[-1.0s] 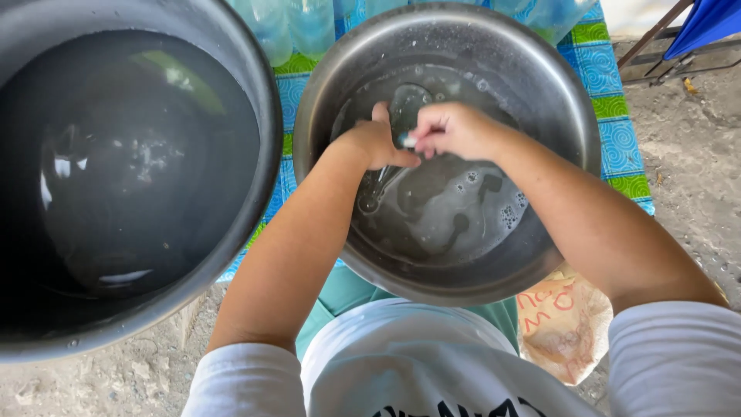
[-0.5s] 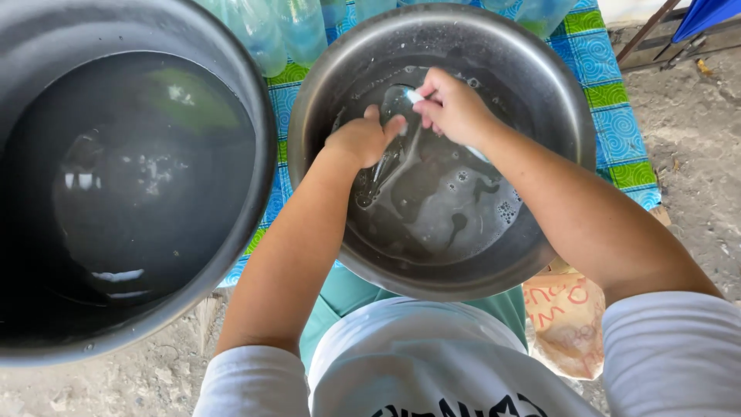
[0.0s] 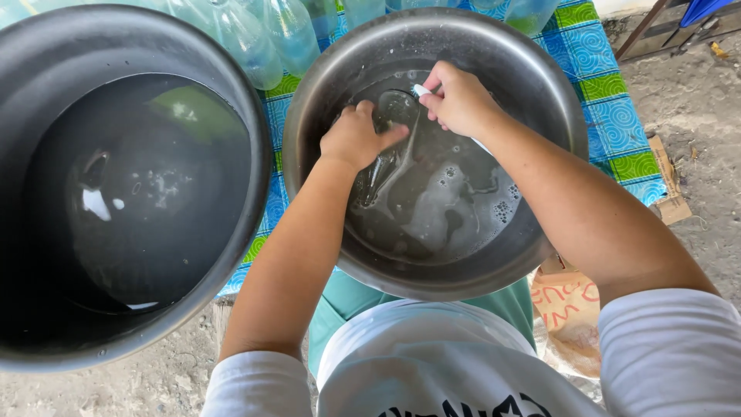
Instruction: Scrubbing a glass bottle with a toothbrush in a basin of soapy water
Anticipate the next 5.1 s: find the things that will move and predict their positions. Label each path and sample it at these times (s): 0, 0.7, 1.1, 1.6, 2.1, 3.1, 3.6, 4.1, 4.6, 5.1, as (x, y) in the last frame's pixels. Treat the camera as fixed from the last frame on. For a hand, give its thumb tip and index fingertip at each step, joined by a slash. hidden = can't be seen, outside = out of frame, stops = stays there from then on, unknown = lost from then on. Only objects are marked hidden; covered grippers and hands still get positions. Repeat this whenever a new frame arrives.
white and green toothbrush: (453, 120) (448, 124) (439, 128) (441, 116) (439, 113) (454, 117) (460, 110) (455, 116) (481, 175) (481, 150)
left hand: (405, 134)/(366, 111) (399, 120)/(359, 113) (405, 158)/(363, 114) (406, 162)/(365, 112) (406, 164)/(364, 119) (413, 169)/(373, 128) (409, 174)/(369, 122) (411, 172)/(371, 124) (413, 156)/(368, 116) (405, 156)/(371, 114)
right hand: (425, 100)/(428, 95) (418, 113)/(418, 108) (406, 118)/(412, 118) (412, 114)/(415, 116) (412, 109)/(415, 111) (407, 113)/(410, 110) (412, 104)/(408, 102) (407, 110)/(410, 108) (450, 162)/(446, 150) (447, 129)/(471, 130)

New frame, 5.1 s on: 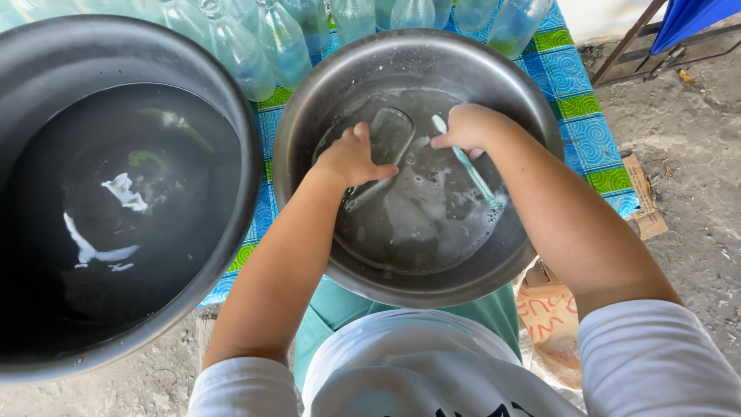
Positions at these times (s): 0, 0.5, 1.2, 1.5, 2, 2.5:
clear glass bottle: (379, 154) (374, 146) (373, 136) (374, 134) (378, 131) (379, 127)
white and green toothbrush: (467, 162) (451, 106) (431, 128) (427, 135) (429, 132) (432, 125)
left hand: (394, 167)/(361, 126) (384, 171)/(348, 128) (375, 160)/(347, 114) (381, 163)/(349, 124) (392, 159)/(355, 128) (394, 153)/(362, 121)
right hand: (435, 141)/(457, 143) (446, 108)/(446, 112) (420, 127)/(423, 146) (415, 140)/(421, 154) (416, 140)/(418, 154) (416, 128)/(413, 134)

